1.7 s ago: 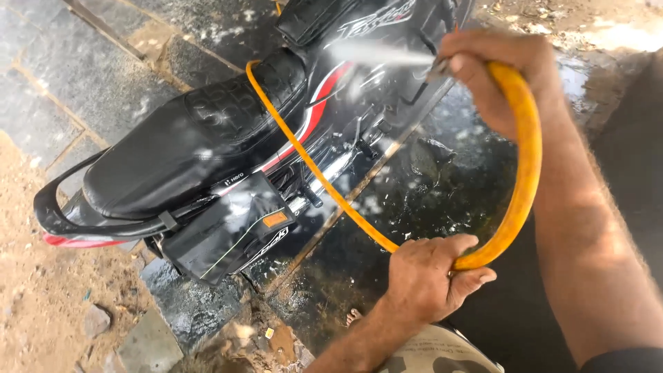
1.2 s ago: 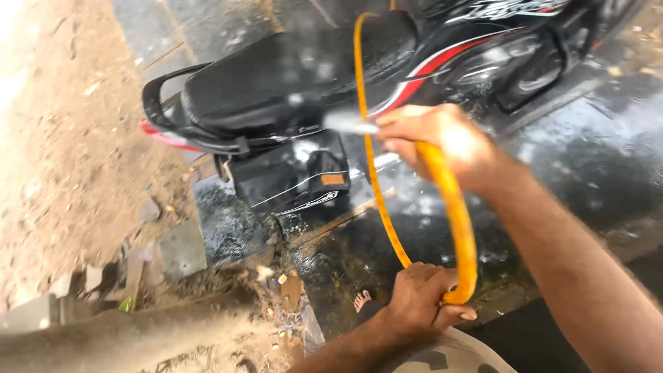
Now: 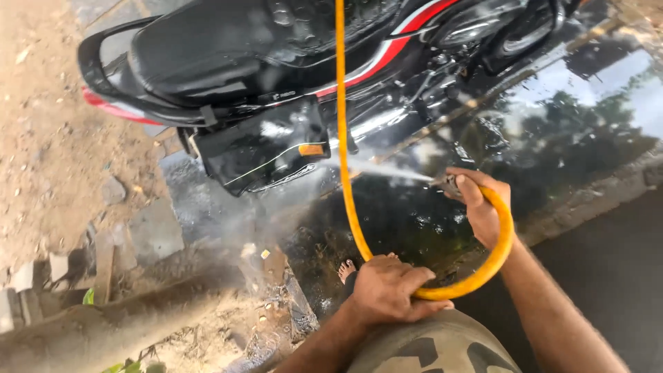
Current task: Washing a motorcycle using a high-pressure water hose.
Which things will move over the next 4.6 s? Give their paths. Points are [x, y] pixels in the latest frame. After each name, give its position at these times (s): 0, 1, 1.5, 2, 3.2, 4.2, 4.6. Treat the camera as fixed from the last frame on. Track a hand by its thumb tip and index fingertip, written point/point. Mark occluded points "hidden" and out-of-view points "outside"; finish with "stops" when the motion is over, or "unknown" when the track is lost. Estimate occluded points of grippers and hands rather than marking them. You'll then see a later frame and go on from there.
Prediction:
yellow water hose with spray nozzle: [491, 266] [460, 254] [478, 263] [500, 252] [493, 232] [459, 228] [459, 232]
left hand: [448, 308]/[425, 279] [432, 289]/[414, 265] [450, 296]/[429, 266] [471, 289]/[449, 258] [470, 277]/[448, 253] [433, 284]/[421, 254] [432, 286]/[419, 255]
right hand: [466, 176]/[456, 171] [482, 168]/[481, 162] [510, 186]/[508, 180] [549, 168]/[548, 161] [524, 128]/[525, 121] [458, 142]/[456, 134] [459, 149]/[457, 143]

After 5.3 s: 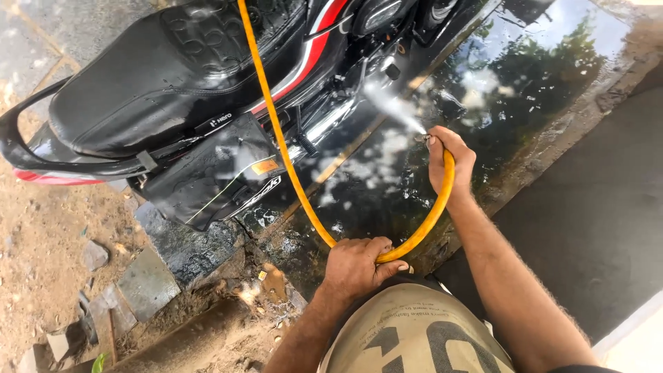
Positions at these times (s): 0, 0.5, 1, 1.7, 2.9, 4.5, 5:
yellow water hose with spray nozzle: [434, 214] [435, 215] [408, 230] [419, 225] [439, 203] [246, 213] [47, 53]
left hand: [406, 269]/[387, 247] [407, 268]/[390, 247] [385, 281]/[363, 253] [392, 285]/[370, 254] [392, 264]/[372, 228] [119, 172]/[105, 160] outside
right hand: [433, 137]/[432, 131] [428, 142]/[425, 137] [388, 158]/[383, 154] [401, 147]/[397, 139] [391, 103]/[383, 94] [321, 92]/[327, 92] unknown

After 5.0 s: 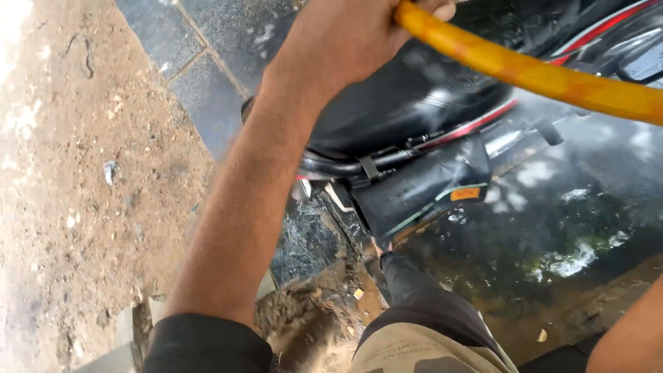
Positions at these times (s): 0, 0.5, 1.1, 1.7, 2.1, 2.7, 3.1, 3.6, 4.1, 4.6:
yellow water hose with spray nozzle: [528, 73] outside [184, 127] [111, 199] [143, 216] [199, 225] [254, 225] [290, 221] [325, 228] [334, 234]
left hand: [438, 16]/[403, 19] outside [138, 16]/outside [138, 132]/[140, 131] [162, 169]/[167, 165] [177, 214]/[182, 208] [238, 229]/[244, 236] [283, 225]/[282, 223] [316, 229]/[317, 225] [324, 236]/[323, 231]

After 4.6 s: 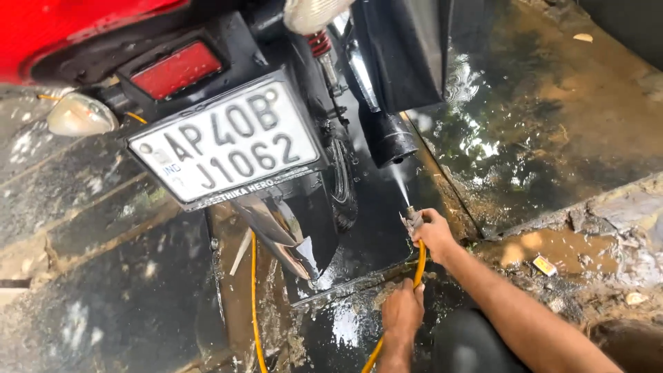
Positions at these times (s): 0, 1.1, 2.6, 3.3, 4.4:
yellow water hose with spray nozzle: [421, 267] [381, 242] [363, 232] [354, 227] [345, 193]
left hand: [421, 285]/[410, 289] [386, 263]/[383, 271] [392, 303]/[376, 283] [380, 310]/[363, 284] [366, 304]/[347, 268]
right hand: [414, 235]/[413, 216] [376, 204]/[377, 186] [340, 116]/[347, 94] [330, 110]/[334, 89] [310, 35]/[302, 43]

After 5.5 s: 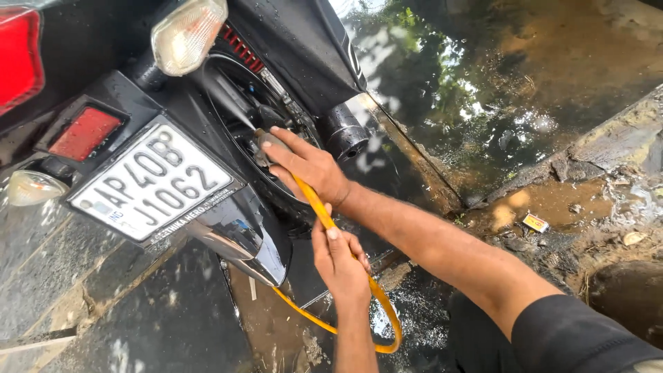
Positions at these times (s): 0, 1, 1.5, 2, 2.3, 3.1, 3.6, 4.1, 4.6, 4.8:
yellow water hose with spray nozzle: [320, 209] [353, 227] [356, 236] [359, 241] [363, 246] [352, 248] [362, 252] [351, 254] [342, 253] [342, 249]
left hand: [337, 232]/[333, 210] [362, 235]/[351, 223] [368, 242]/[356, 234] [371, 248]/[358, 239] [377, 253]/[366, 247] [364, 254]/[358, 252] [371, 251]/[365, 248] [360, 253]/[355, 250] [353, 257]/[348, 252] [353, 258]/[349, 253]
right hand: [275, 168]/[269, 143] [314, 200]/[302, 171] [330, 221]/[307, 202] [334, 230]/[310, 215] [345, 241]/[319, 230] [335, 240]/[313, 225] [339, 248]/[313, 241] [330, 247]/[311, 236] [324, 249]/[304, 242] [323, 247]/[302, 237]

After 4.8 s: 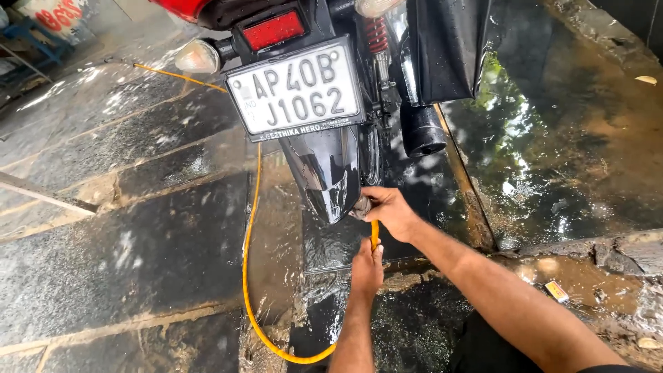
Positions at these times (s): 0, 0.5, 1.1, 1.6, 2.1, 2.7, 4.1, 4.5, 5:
yellow water hose with spray nozzle: [375, 233] [375, 227] [379, 225] [380, 211] [378, 213] [385, 235] [384, 210] [386, 226] [390, 236]
left hand: [378, 246]/[375, 242] [380, 243]/[378, 240] [385, 236]/[383, 237] [386, 227]/[384, 227] [384, 229]/[381, 226] [394, 241]/[392, 242] [390, 227]/[385, 219] [396, 238]/[395, 235] [400, 241]/[399, 242]
right hand: [363, 222]/[350, 205] [367, 205]/[358, 180] [364, 198]/[357, 173] [367, 184]/[363, 158] [366, 184]/[363, 160] [369, 223]/[352, 205] [377, 174]/[377, 158] [369, 208]/[359, 184] [373, 226]/[355, 207]

